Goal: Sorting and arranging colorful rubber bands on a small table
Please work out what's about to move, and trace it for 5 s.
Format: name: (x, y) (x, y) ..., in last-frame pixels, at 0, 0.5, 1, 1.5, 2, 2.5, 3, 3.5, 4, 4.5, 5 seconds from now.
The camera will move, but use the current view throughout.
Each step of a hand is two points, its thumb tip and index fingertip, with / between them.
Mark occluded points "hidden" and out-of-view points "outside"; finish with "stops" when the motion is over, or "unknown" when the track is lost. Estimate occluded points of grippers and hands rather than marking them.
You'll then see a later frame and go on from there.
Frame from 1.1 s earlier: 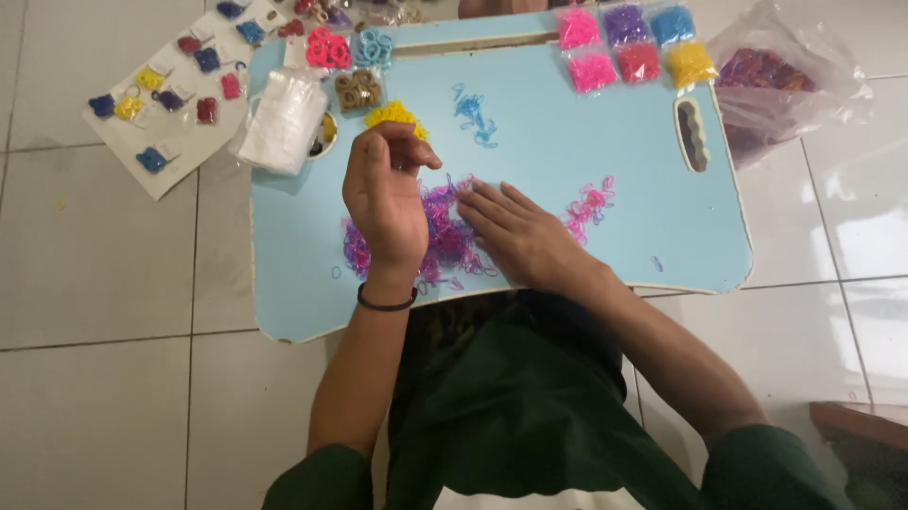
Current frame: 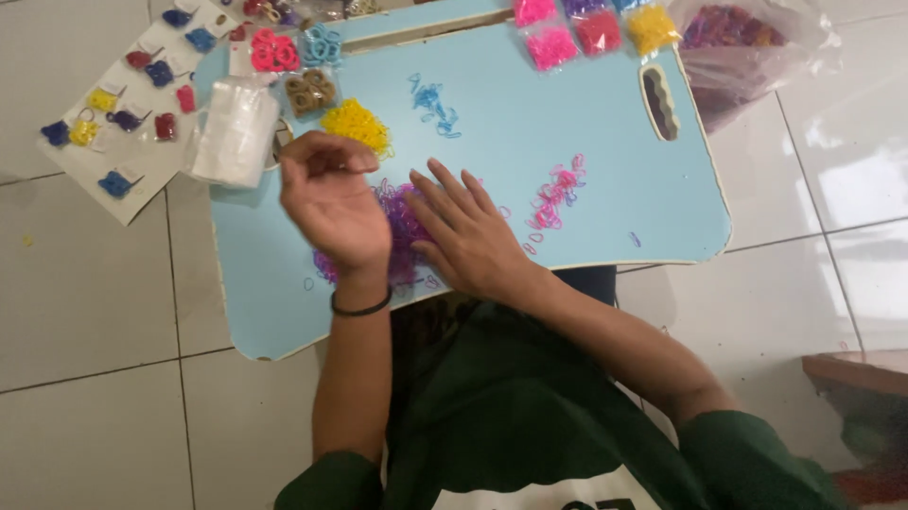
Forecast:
small pile of pink rubber bands: (556, 194) (556, 194) (556, 194) (556, 194) (508, 174) (523, 175) (535, 179) (531, 187) (519, 197) (506, 208) (506, 208)
left hand: (284, 170)/(329, 134) (161, 166)/(218, 134) (251, 74)/(286, 68) (262, 78)/(289, 73) (291, 81)/(314, 80) (361, 111)/(370, 105) (366, 115)/(373, 110) (364, 115)/(372, 110) (365, 116)/(371, 113) (364, 119)/(368, 118) (363, 121)/(368, 126)
right hand: (411, 238)/(403, 191) (449, 234)/(437, 186) (549, 196)/(544, 176) (560, 214)/(596, 156) (494, 217)/(479, 190) (497, 223)/(478, 206) (526, 220)/(519, 195) (534, 218)/(521, 199) (492, 216)/(491, 211) (504, 174)/(503, 176) (505, 187)/(499, 178)

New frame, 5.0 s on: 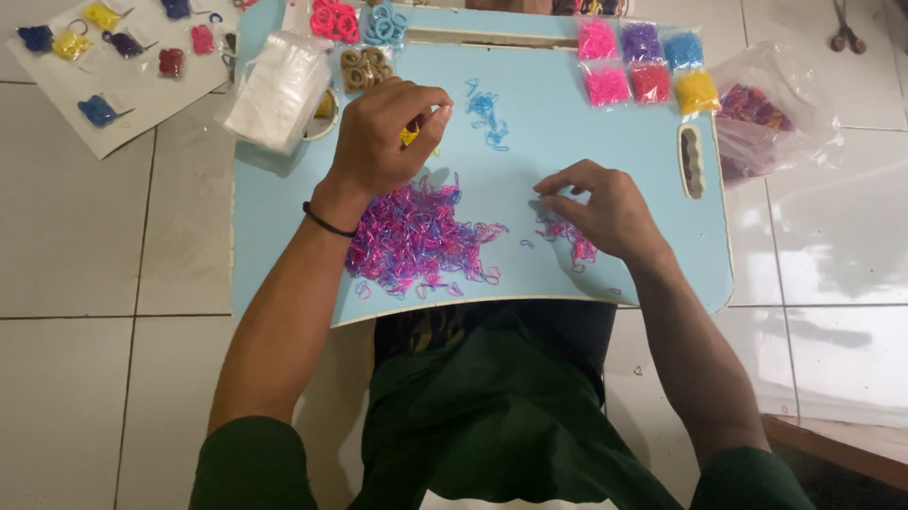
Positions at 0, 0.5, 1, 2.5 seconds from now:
right hand: (547, 206)/(542, 195) (524, 141)/(522, 129) (527, 238)/(514, 209) (472, 273)/(466, 226)

